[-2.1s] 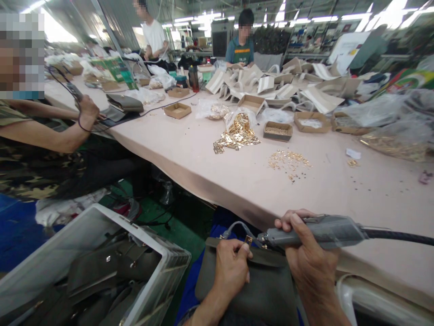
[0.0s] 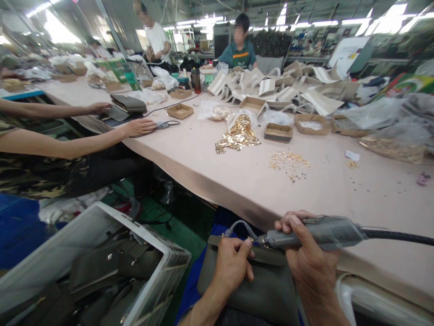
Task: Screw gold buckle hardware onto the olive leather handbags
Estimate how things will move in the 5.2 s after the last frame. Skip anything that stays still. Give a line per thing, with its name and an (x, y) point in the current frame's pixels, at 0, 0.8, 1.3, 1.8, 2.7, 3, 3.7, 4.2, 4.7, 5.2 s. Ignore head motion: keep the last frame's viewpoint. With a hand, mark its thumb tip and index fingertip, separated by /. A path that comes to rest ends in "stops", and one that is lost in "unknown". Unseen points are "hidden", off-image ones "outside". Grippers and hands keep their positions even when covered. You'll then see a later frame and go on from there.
right hand: (291, 217)/(297, 222) (289, 217)/(295, 221) (296, 215)/(302, 217) (298, 216)/(305, 218) (297, 217)/(305, 219) (298, 217)/(305, 220) stops

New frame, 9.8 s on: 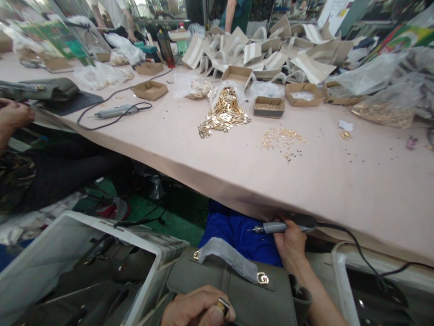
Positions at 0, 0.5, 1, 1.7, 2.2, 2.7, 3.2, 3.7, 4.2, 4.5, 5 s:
grey electric screwdriver: (286, 225) (312, 233) (343, 247) (322, 234) (320, 234) (322, 237) (322, 237) (323, 239) (325, 240) (330, 243) (336, 247)
olive leather handbag: hidden hidden (253, 296) (254, 301) (252, 301) (251, 298) (250, 298) (249, 303) (249, 306) stops
gold buckle: hidden hidden (243, 247) (251, 246) (249, 246) (250, 246) (251, 247) (249, 251) (250, 252) stops
right hand: (283, 213)/(291, 218) (307, 219)/(314, 220) (348, 230)/(356, 230) (321, 220)/(324, 216) (320, 222)/(325, 218) (323, 225)/(327, 220) (325, 226)/(328, 221) (325, 228)/(329, 222) (326, 229)/(330, 224) (332, 232)/(337, 226) (338, 235)/(340, 227)

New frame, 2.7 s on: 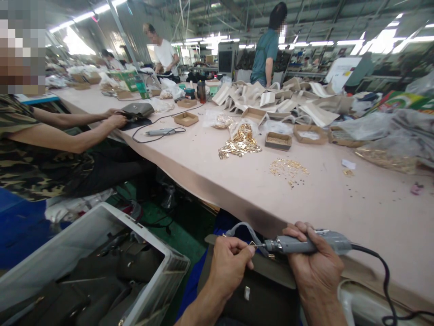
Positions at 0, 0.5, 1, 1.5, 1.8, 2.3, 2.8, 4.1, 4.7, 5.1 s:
grey electric screwdriver: (309, 244) (309, 244) (309, 245) (310, 245) (313, 246) (316, 249) (330, 257) (336, 282) (321, 295) (322, 291)
left hand: (252, 248)/(253, 262) (255, 250)/(255, 262) (253, 250)/(253, 265) (254, 252)/(254, 266) (255, 251)/(256, 271) (255, 249)/(256, 269) (254, 251)/(256, 270) (254, 253)/(256, 269) (253, 252)/(259, 267) (253, 257)/(260, 270)
right hand: (308, 233)/(314, 232) (309, 234)/(315, 233) (310, 235)/(315, 234) (310, 235)/(315, 234) (313, 236)/(320, 236) (316, 238)/(321, 235) (325, 244)/(330, 241) (303, 258)/(316, 254) (281, 265)/(290, 263) (279, 260)/(287, 262)

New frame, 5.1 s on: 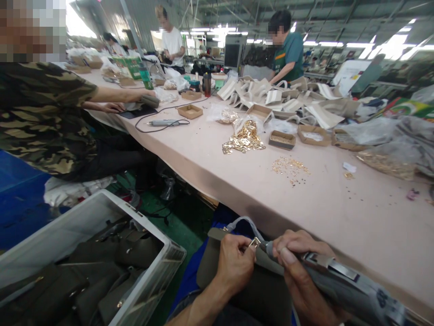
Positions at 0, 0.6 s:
grey electric screwdriver: (325, 278) (319, 254)
right hand: (283, 250)/(292, 251) (281, 243)/(285, 243)

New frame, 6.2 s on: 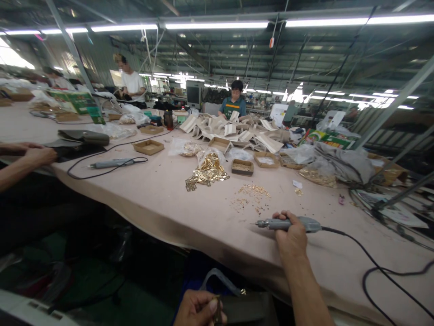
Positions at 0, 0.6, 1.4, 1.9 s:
grey electric screwdriver: (290, 225) (275, 290) (267, 294) (257, 292)
right hand: (286, 211)/(292, 214) (257, 275)/(265, 273) (248, 274)/(253, 280) (226, 289)/(230, 295)

